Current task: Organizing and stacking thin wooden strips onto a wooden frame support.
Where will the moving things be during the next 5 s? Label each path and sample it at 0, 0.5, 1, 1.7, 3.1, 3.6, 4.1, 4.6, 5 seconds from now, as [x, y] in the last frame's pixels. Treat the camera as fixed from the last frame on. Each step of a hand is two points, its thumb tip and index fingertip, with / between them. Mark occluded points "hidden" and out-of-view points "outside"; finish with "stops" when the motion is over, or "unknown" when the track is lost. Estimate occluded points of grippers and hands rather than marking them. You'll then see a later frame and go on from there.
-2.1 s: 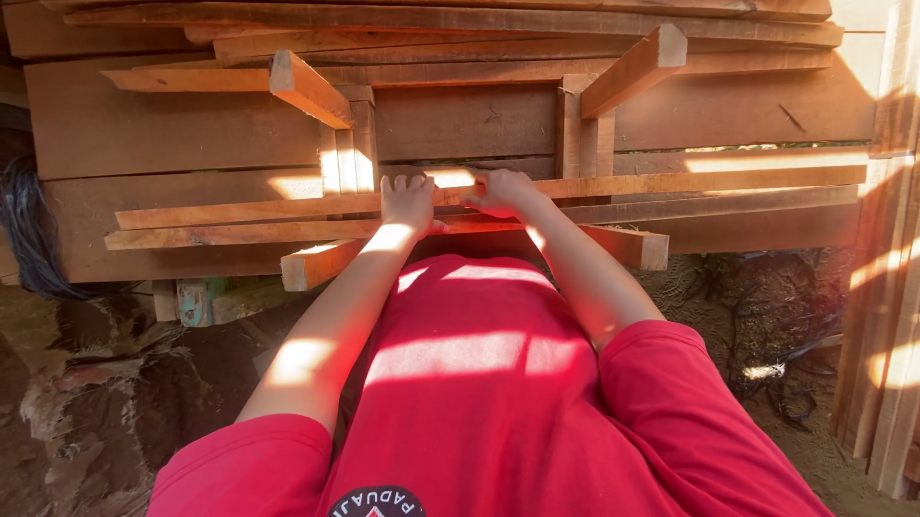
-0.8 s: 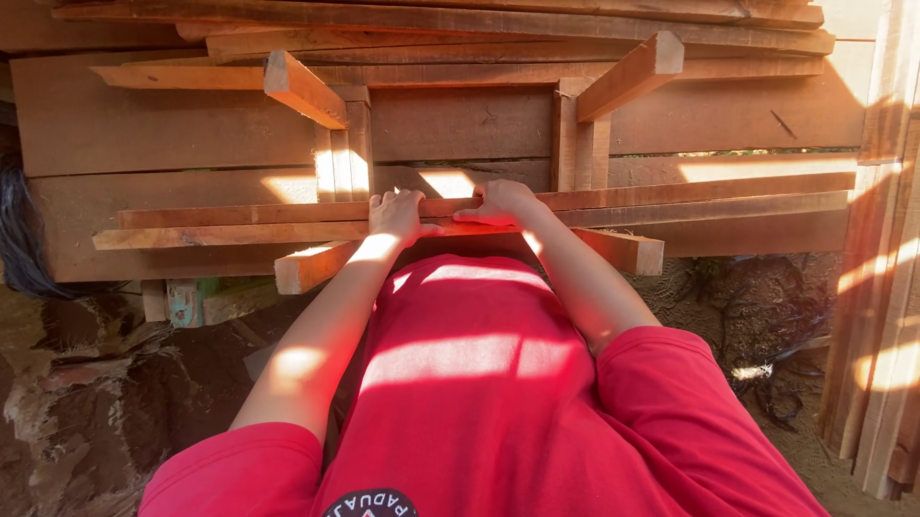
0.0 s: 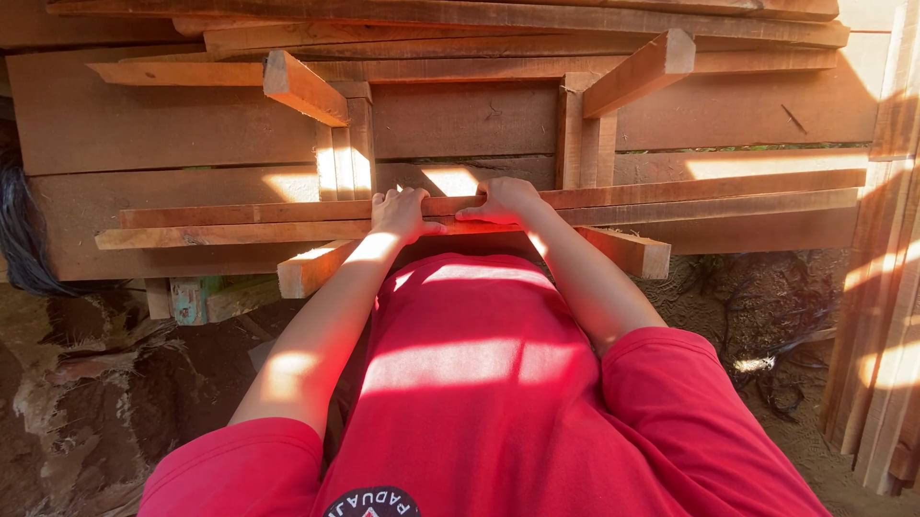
thin wooden strip with dark stains: hidden hidden hidden hidden outside outside [467, 82] [502, 106] [489, 133]
left hand: [442, 231]/[426, 199] [440, 231]/[422, 168] [440, 228]/[426, 191] [441, 230]/[425, 192] outside outside [369, 105]/[362, 86] [386, 130]/[385, 97] [405, 130]/[404, 132]
right hand: [463, 217]/[483, 207] [466, 200]/[480, 183] [461, 206]/[478, 192] [463, 204]/[481, 182] outside outside [558, 88]/[569, 71] [517, 114]/[523, 88] [508, 142]/[519, 127]

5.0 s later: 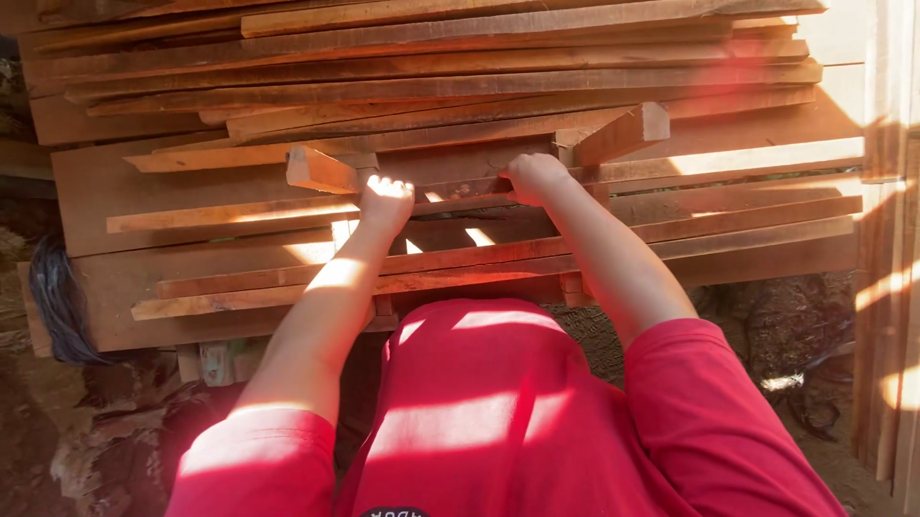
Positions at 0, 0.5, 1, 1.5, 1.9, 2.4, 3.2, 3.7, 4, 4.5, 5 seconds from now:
thin wooden strip with dark stains: [486, 188] [475, 187] [472, 208] [481, 241] [477, 243] [465, 220] [470, 241] [475, 252] [469, 286] [451, 289] [463, 284]
left hand: [405, 189]/[405, 191] [470, 233]/[430, 179] [459, 280]/[461, 265] [460, 290]/[464, 268] [457, 295]/[463, 268] [457, 296]/[462, 271] [457, 294]/[462, 268] [448, 263]/[433, 230] [449, 299]/[444, 272] [446, 301]/[442, 272] [439, 297]/[442, 271]
right hand: [505, 198]/[514, 182] [451, 185]/[459, 177] [459, 212]/[464, 194] [467, 248]/[470, 232] [466, 246]/[476, 231] [470, 235]/[477, 212] [463, 253]/[478, 238] [474, 261]/[481, 243] [481, 299]/[478, 273] [473, 299]/[470, 272] [475, 290]/[470, 270]

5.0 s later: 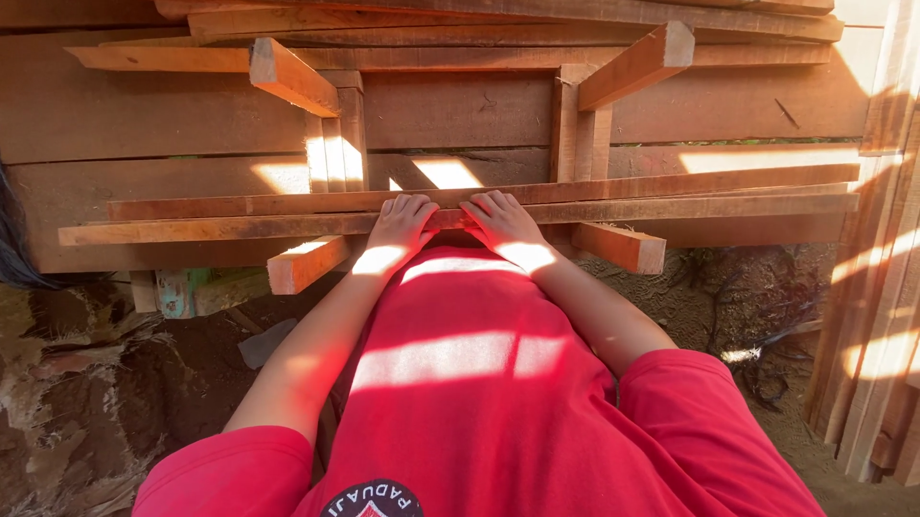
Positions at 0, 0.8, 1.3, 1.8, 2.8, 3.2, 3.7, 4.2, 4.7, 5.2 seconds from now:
orange-brown thin wooden strip: hidden hidden hidden hidden outside outside outside outside outside [460, 78]
thin wooden strip with blunt tapered end: hidden hidden hidden hidden outside outside [470, 32] [478, 51] stops
left hand: [430, 236]/[435, 208] [433, 234]/[431, 208] [455, 170]/[430, 174] outside outside outside outside outside outside [417, 99]/[421, 80]
right hand: [469, 230]/[465, 207] [449, 192]/[472, 200] [461, 121]/[471, 127] outside outside outside outside outside outside [509, 99]/[520, 64]

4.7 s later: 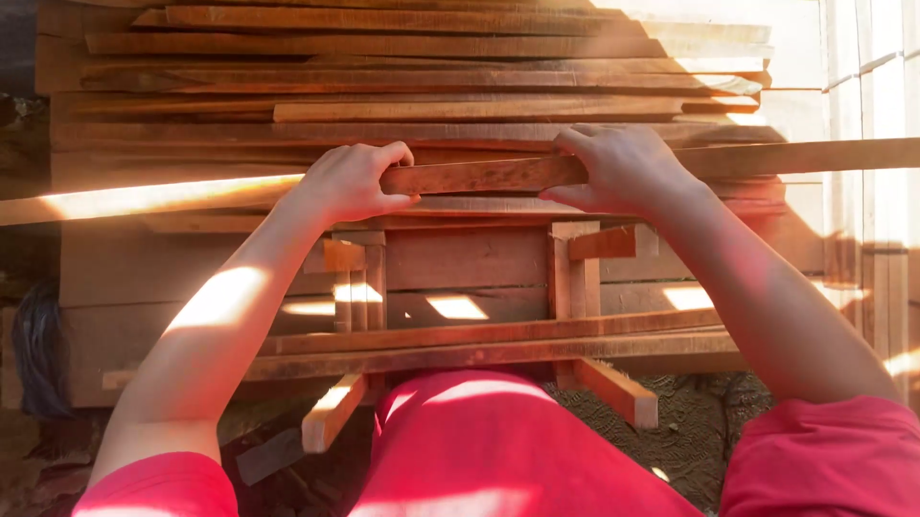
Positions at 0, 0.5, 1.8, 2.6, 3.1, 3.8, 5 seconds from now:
orange-brown thin wooden strip: [474, 177] [479, 267] [474, 291] [479, 306] [478, 322] [474, 334] [473, 332]
left hand: [409, 202]/[403, 175] [443, 314]/[445, 290] [451, 311]/[442, 288] [443, 389]/[446, 357] [426, 394]/[432, 370] [428, 389]/[432, 373] [437, 387]/[433, 345]
right hand: [554, 196]/[567, 151] [522, 307]/[529, 273] [458, 307]/[460, 296] [460, 333]/[466, 320] [456, 361]/[469, 345] [468, 371]/[470, 350] [472, 385]/[474, 348]

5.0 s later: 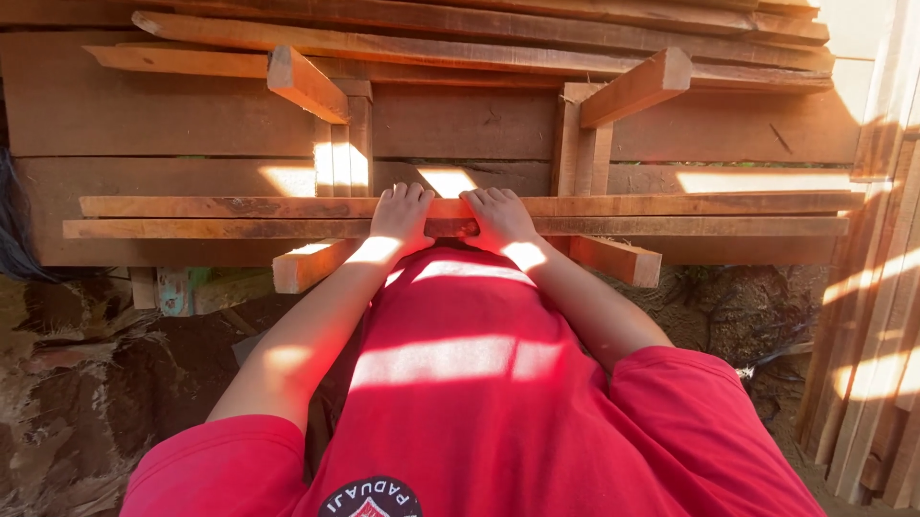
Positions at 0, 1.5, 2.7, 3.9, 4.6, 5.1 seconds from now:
thin wooden strip with sharp pointed end: hidden hidden hidden outside outside [468, 5]
light orange thin wooden strip: hidden hidden hidden outside [489, 41] [489, 41]
left hand: [428, 244]/[426, 198] [431, 242]/[428, 196] outside unknown
right hand: [465, 238]/[468, 199] [456, 219]/[471, 198] outside outside outside [555, 12]/[588, 26]

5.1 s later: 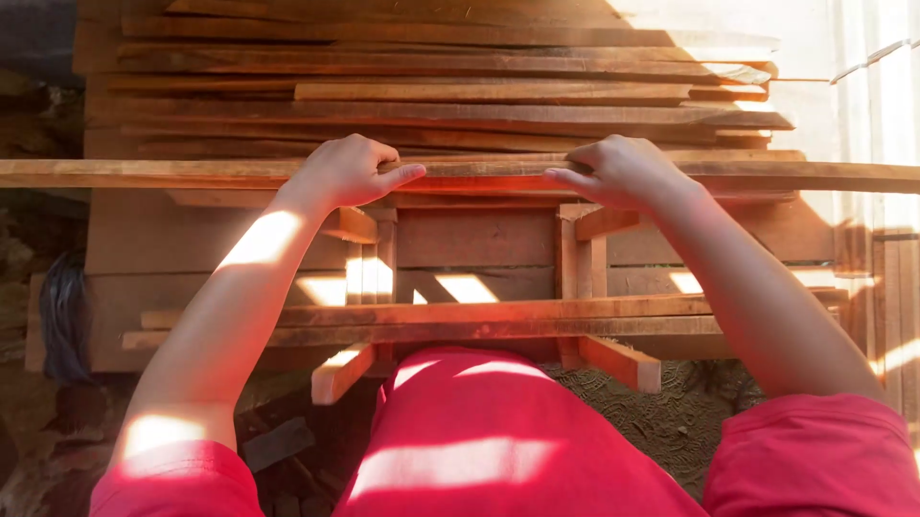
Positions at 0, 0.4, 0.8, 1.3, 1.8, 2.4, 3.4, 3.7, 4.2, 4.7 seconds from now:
thin wooden strip with sharp pointed end: [474, 175] [475, 256] [470, 255] [456, 262] [449, 260] [452, 306] stops
left hand: [419, 169]/[374, 191] [423, 278]/[399, 252] [425, 270]/[421, 258] [425, 272]/[425, 264] [447, 275]/[428, 248] [466, 357]/[444, 301] [448, 361]/[446, 319] stops
right hand: [550, 179]/[579, 181] [549, 268]/[565, 239] [535, 266]/[534, 242] [515, 269]/[523, 258] [462, 266]/[466, 252] [467, 308]/[471, 297] [470, 308]/[477, 300] [469, 314]/[481, 302] stops

